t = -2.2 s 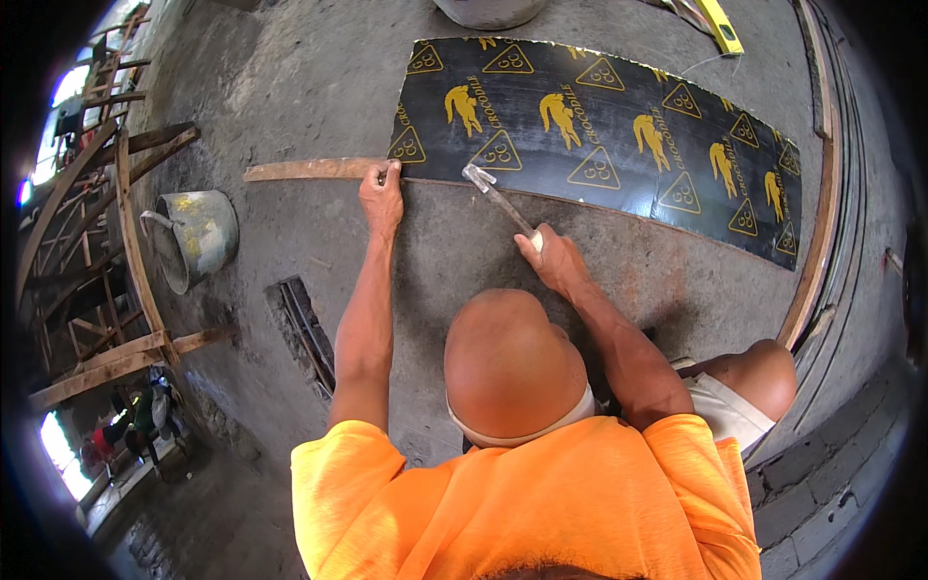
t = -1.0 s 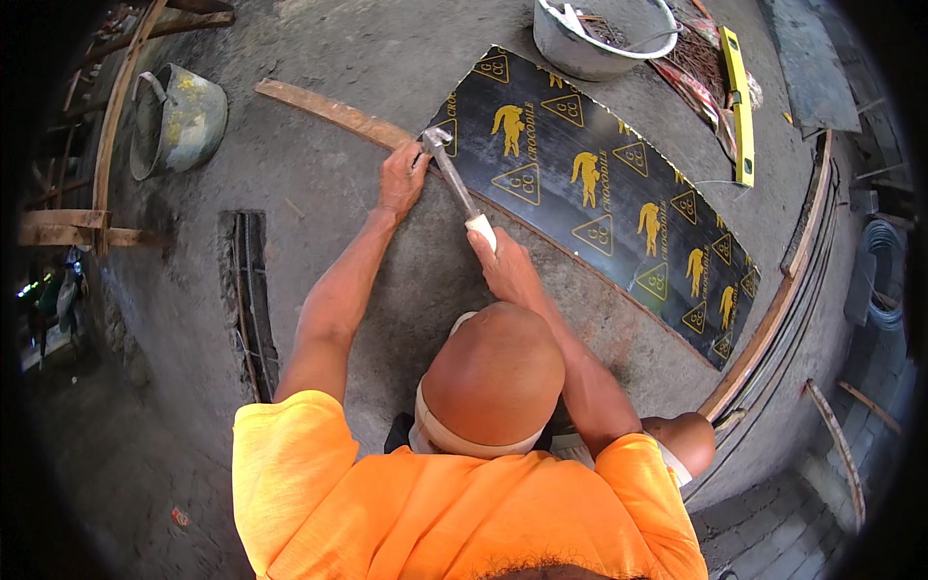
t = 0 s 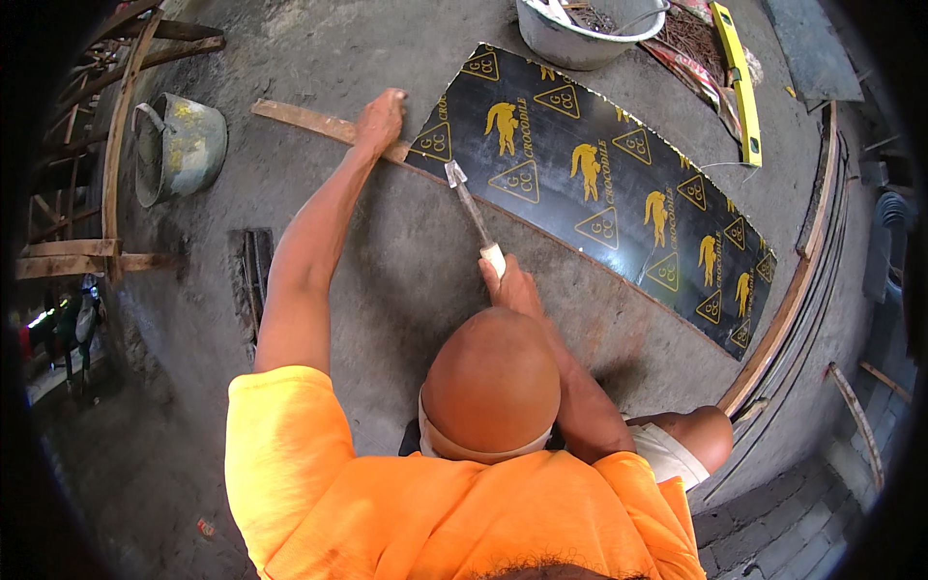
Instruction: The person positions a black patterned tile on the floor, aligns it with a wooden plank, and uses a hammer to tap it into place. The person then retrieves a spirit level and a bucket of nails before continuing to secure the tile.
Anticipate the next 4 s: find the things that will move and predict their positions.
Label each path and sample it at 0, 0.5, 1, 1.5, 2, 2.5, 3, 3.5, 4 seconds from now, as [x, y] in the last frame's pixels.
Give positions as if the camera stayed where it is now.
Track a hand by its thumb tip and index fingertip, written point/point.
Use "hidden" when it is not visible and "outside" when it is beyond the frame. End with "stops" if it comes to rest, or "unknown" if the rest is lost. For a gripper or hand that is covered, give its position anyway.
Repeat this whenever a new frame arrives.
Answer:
claw hammer with white handle: [481, 232] [492, 229] [478, 214] [480, 210] [489, 197] [522, 179] [544, 210] [480, 209] [487, 209]
left hand: [402, 94]/[403, 98] [445, 111]/[429, 126] [444, 113]/[433, 120] [429, 130]/[439, 111] [443, 112]/[437, 116] [445, 107]/[434, 120] [445, 105]/[434, 121] [446, 114]/[441, 110] [444, 104]/[435, 117]
right hand: [484, 263]/[502, 272] [494, 254]/[509, 268] [478, 244]/[499, 250] [481, 238]/[502, 246] [488, 235]/[506, 239] [499, 238]/[515, 227] [492, 238]/[505, 233] [486, 238]/[509, 239] [478, 232]/[504, 238]

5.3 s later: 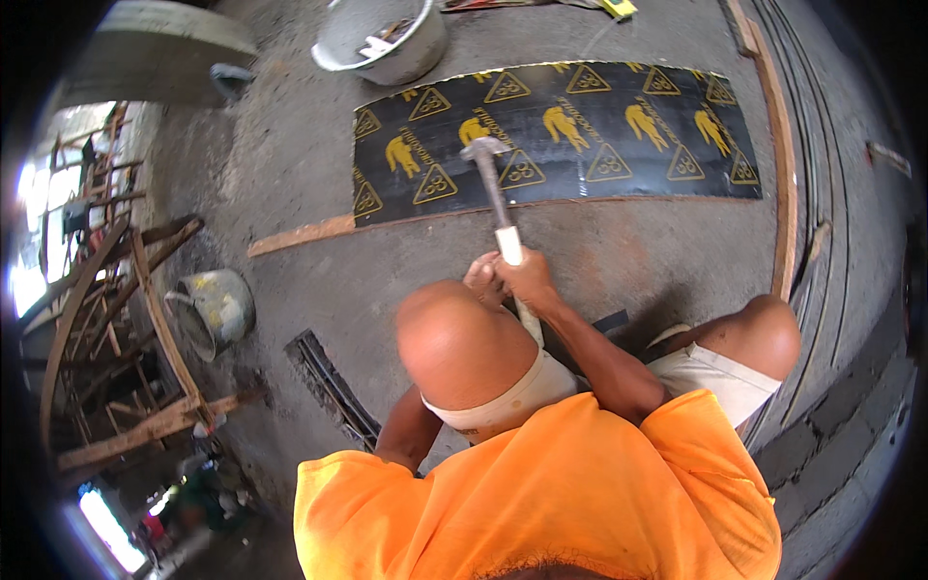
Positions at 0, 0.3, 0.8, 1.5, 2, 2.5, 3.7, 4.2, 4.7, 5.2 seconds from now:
claw hammer with white handle: [505, 225] [511, 224] [513, 249] [511, 249] [508, 253] [494, 249] [490, 219] [489, 204] [520, 143] [514, 227]
left hand: [474, 261]/[506, 258] [478, 255]/[488, 252] [443, 205]/[441, 202] [441, 202]/[440, 198] [439, 203]/[436, 199] [441, 205]/[437, 200] [439, 219]/[405, 180] [440, 216]/[407, 180] [446, 220]/[403, 181] [447, 225]/[403, 179]
right hand: [496, 259]/[497, 263] [497, 254]/[501, 262] [510, 279]/[526, 283] [508, 274]/[524, 275] [502, 277]/[521, 277] [489, 264]/[511, 266] [494, 253]/[521, 253] [490, 241]/[517, 237] [498, 224]/[517, 222] [512, 254]/[536, 245]

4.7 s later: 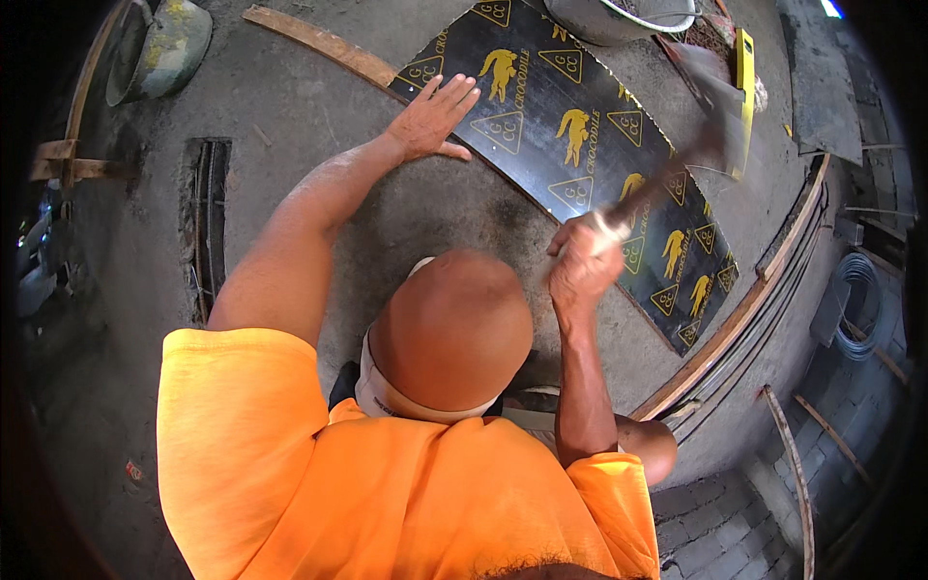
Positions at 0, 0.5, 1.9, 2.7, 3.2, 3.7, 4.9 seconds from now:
claw hammer with white handle: [638, 200] [534, 226] [603, 204] stops
left hand: [469, 157]/[475, 90] [463, 160]/[474, 88] [436, 147]/[461, 79] [442, 150]/[464, 79] unknown
right hand: [561, 234]/[559, 237] [517, 248]/[531, 253] [580, 219]/[608, 214] [582, 217]/[611, 205] stops

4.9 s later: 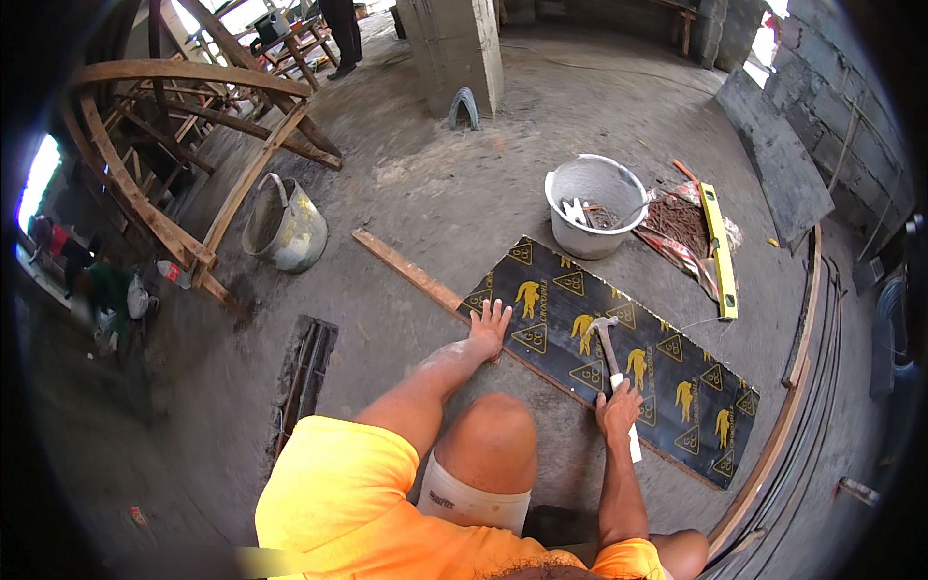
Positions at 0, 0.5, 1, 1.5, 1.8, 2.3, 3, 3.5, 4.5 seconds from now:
left hand: [493, 358]/[508, 306] [513, 378]/[513, 331] [529, 346]/[514, 321] [727, 442]/[740, 381] [696, 437]/[715, 390] [693, 444]/[708, 403] [687, 446]/[704, 410] [683, 449]/[700, 414] [678, 446]/[693, 411]
right hand: [601, 397]/[629, 379] [614, 384]/[632, 374] [625, 373]/[638, 373] [615, 366]/[628, 360] [573, 368]/[584, 354] [526, 372]/[510, 395] [525, 378]/[528, 385] [527, 368]/[540, 388] [522, 370]/[527, 383]

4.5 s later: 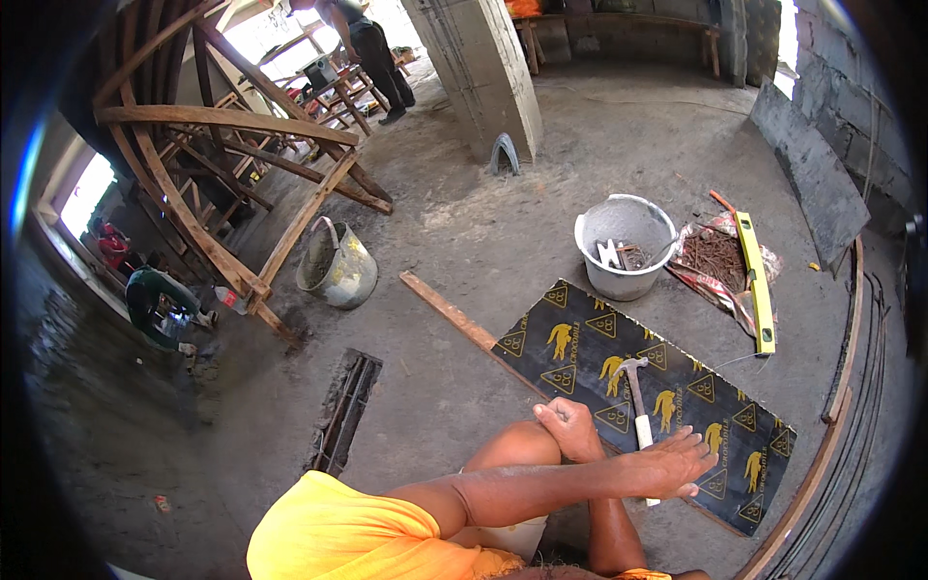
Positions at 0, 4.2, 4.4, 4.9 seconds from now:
left hand: [690, 491]/[711, 454] [362, 209]/[366, 225] [350, 161]/[350, 167] outside

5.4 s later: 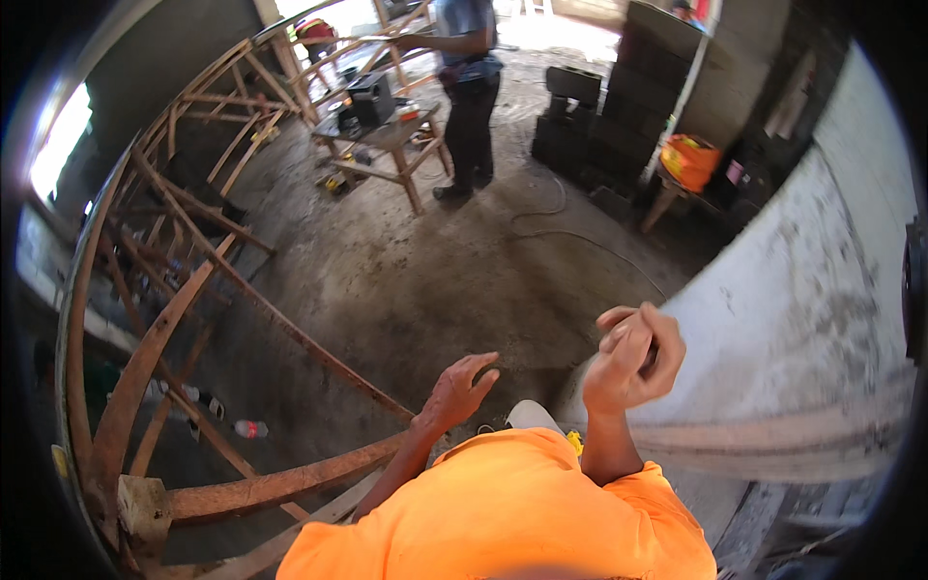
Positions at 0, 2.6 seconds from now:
left hand: [492, 374]/[490, 357] [393, 145]/[389, 152]
right hand: [637, 332]/[635, 312] outside

